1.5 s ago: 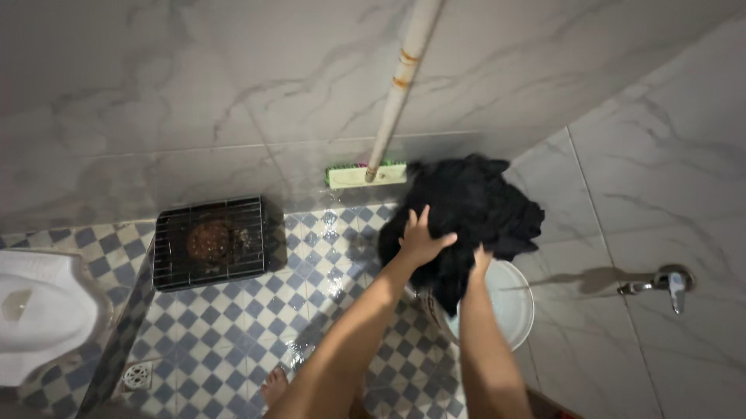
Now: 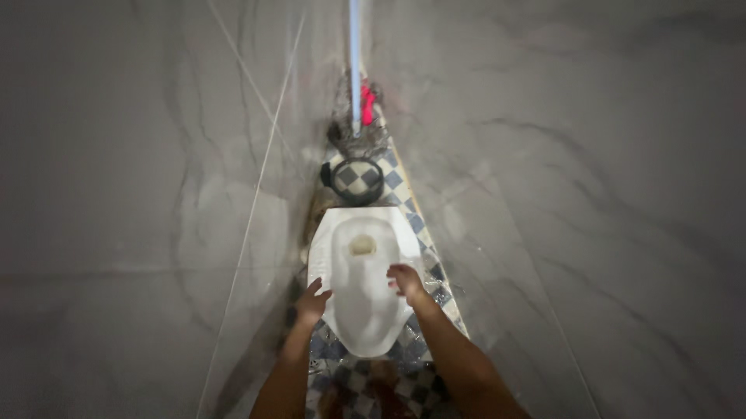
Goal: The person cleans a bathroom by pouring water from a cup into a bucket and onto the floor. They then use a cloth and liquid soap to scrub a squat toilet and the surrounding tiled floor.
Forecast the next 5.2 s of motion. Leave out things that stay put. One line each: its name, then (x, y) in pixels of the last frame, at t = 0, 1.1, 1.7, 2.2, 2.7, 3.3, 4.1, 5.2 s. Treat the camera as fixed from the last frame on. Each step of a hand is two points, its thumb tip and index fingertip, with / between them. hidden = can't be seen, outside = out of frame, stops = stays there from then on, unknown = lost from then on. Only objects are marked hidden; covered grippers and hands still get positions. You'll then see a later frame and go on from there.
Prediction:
dark gray ring: (358, 182) (333, 232) (334, 231) (397, 320) outside outside outside outside
small black piece: (326, 175) (326, 175) (351, 177) (451, 371) outside outside hidden hidden
left hand: (334, 285)/(321, 269) (322, 251)/(325, 253) (317, 240)/(312, 238) (383, 339)/(383, 324) outside outside outside outside
right hand: (387, 271)/(387, 266) (338, 197)/(338, 193) (351, 189)/(355, 177) (443, 367)/(448, 367) outside outside outside outside

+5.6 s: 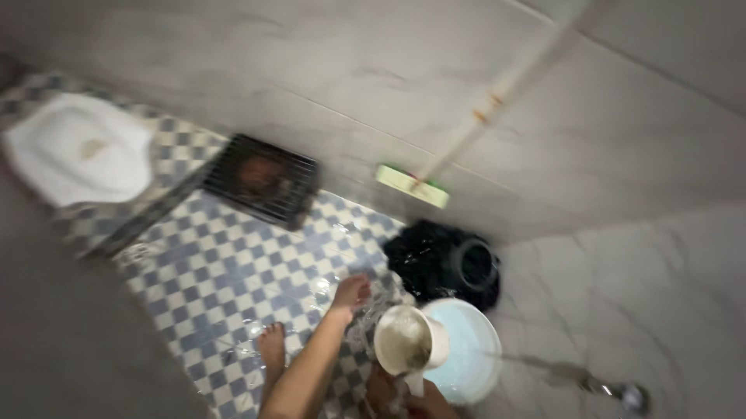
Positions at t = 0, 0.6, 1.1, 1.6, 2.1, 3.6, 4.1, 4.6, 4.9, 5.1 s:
white plastic dipper cup: (409, 340) (173, 90) (431, 300) (467, 350) (448, 333) (445, 339) (429, 303) hidden hidden hidden
black tray with wire rack: (261, 179) (261, 179) (261, 179) (261, 179) (261, 179) (261, 179) (261, 179) (270, 171) (247, 186) (195, 207)
left hand: (364, 277)/(366, 275) (142, 161)/(142, 158) (280, 248)/(279, 244) (404, 304)/(404, 298) (363, 328)/(363, 325) (288, 277)/(289, 270) (274, 226)/(271, 227) (271, 207)/(264, 201) (241, 228)/(234, 220) (198, 254)/(182, 242)
right hand: (400, 393)/(395, 371) (176, 152)/(176, 146) (399, 304)/(400, 303) (455, 365)/(461, 358) (435, 367)/(437, 357) (443, 329)/(465, 336) (327, 224)/(331, 223) (307, 194)/(318, 188) (309, 204)/(314, 203) (305, 180)/(304, 183)

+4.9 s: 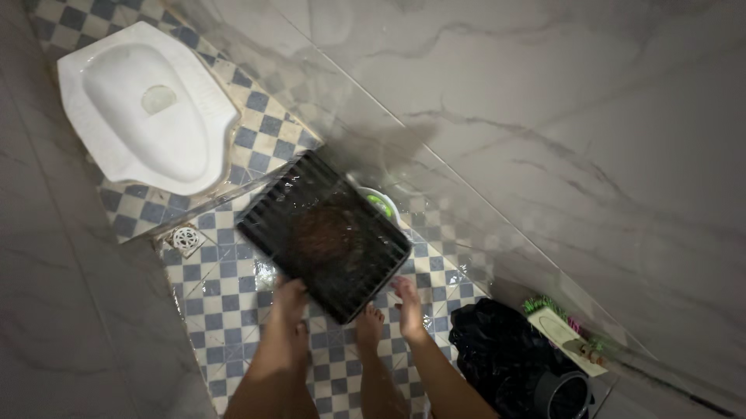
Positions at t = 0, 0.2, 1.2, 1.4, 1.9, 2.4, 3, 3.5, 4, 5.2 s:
black tray with wire rack: (324, 235) (256, 251) (250, 253) (266, 250) (308, 239) (363, 229) (373, 223) stops
green liquid soap pouch: (379, 206) (379, 206) (379, 206) (379, 206) (382, 210) (487, 284) (344, 275) (217, 241) (291, 210) (280, 203)
pale pink cleaning cloth: hidden (346, 216) (357, 223) (377, 217) (397, 223) (499, 327) (340, 334) (202, 206) (293, 181) (280, 184)
left hand: (302, 286)/(294, 264) (245, 313)/(229, 285) (229, 308)/(216, 280) (243, 304)/(231, 275) (283, 293)/(270, 263) (359, 263)/(342, 244) (331, 312)/(320, 262) (147, 225)/(161, 221) (250, 170)/(261, 178) (226, 157)/(248, 165)
right hand: (394, 284)/(399, 281) (398, 250)/(395, 251) (359, 211)/(366, 204) (377, 214)/(380, 207) (388, 224)/(397, 213) (494, 302)/(512, 296) (341, 296)/(353, 286) (259, 171)/(236, 178) (331, 170)/(316, 171) (338, 158)/(320, 168)

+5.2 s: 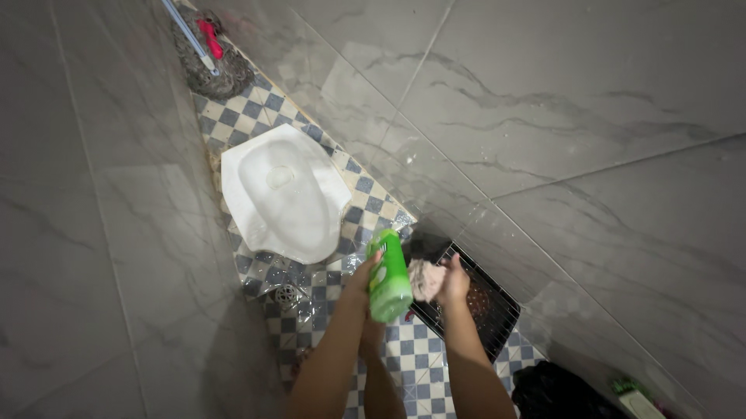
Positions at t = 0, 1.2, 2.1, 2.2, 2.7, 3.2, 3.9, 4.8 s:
green liquid soap pouch: (388, 276) (341, 273) (315, 262) (316, 260) (300, 274) (277, 329) (284, 270) (269, 268)
pale pink cleaning cloth: (427, 279) (377, 221) (352, 231) (368, 223) (361, 233) (245, 260) (316, 249) (280, 258)
left hand: (379, 252)/(389, 257) (338, 275)/(337, 249) (308, 261)/(315, 241) (309, 261)/(316, 242) (296, 281)/(291, 259) (279, 329)/(262, 319) (273, 263)/(280, 259) (259, 260)/(278, 244)
right hand: (460, 254)/(443, 260) (366, 206)/(379, 196) (350, 237)/(350, 227) (366, 230)/(368, 221) (356, 226)/(365, 224) (245, 274)/(241, 267) (311, 247)/(316, 241) (277, 280)/(280, 261)

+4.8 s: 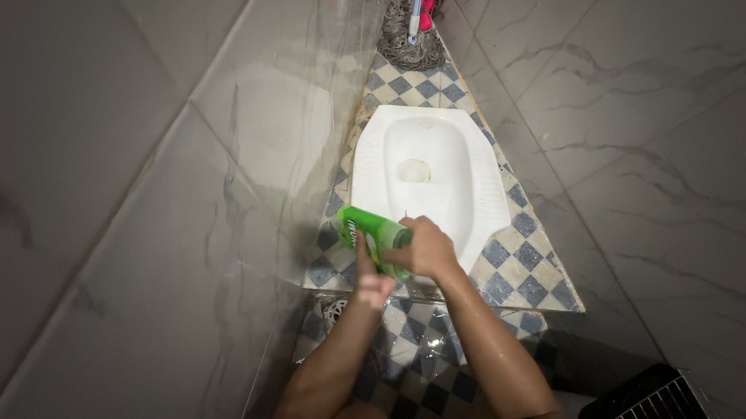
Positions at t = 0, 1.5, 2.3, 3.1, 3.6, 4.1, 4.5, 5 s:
green liquid soap pouch: (375, 241) (307, 323) (362, 228) (372, 158) (375, 167) stops
pale pink cleaning cloth: (404, 230) (313, 161) (511, 272) (500, 195) (450, 104) (447, 98) (375, 105) (362, 113)
left hand: (357, 232)/(388, 228) (315, 337)/(296, 316) (366, 242)/(347, 214) (376, 164)/(360, 138) (377, 177)/(362, 159) (375, 182)/(359, 167) stops
right hand: (385, 259)/(397, 238) (321, 174)/(325, 153) (487, 266)/(496, 256) (500, 191)/(502, 184) (451, 105)/(445, 101) (435, 86)/(439, 82) (378, 90)/(371, 86) (387, 100)/(380, 94)

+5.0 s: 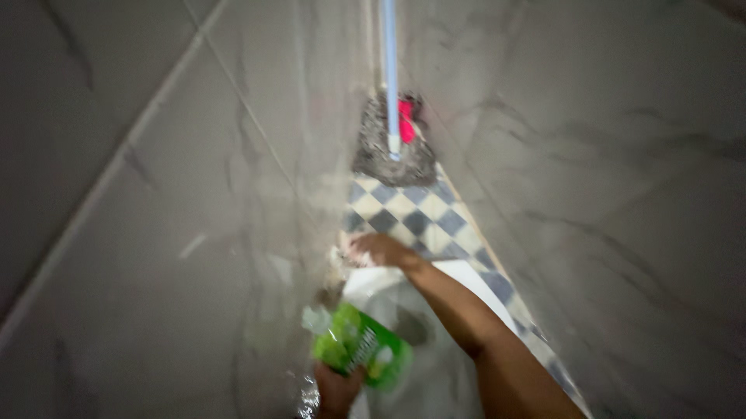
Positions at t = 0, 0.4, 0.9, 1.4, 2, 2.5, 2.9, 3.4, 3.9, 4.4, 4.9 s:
green liquid soap pouch: (361, 347) (358, 344) (354, 341) (358, 345) (368, 392) outside outside outside outside outside (310, 393)
pale pink cleaning cloth: (349, 253) (462, 281) (386, 272) (397, 269) (509, 388) (472, 409) (425, 407) (365, 412) (340, 328) (364, 394) outside
left hand: (364, 361)/(340, 337) (358, 355)/(334, 326) (351, 354)/(328, 324) (355, 361)/(329, 328) (354, 404)/(353, 375) outside outside outside outside outside outside/(286, 403)
right hand: (376, 233)/(367, 225) (457, 284)/(464, 267) (389, 282)/(383, 269) (393, 289)/(391, 270) (487, 388)/(504, 361) (460, 417)/(461, 389) (420, 393)/(403, 390) outside/(357, 406) (318, 353)/(323, 334) (340, 371)/(353, 345) outside

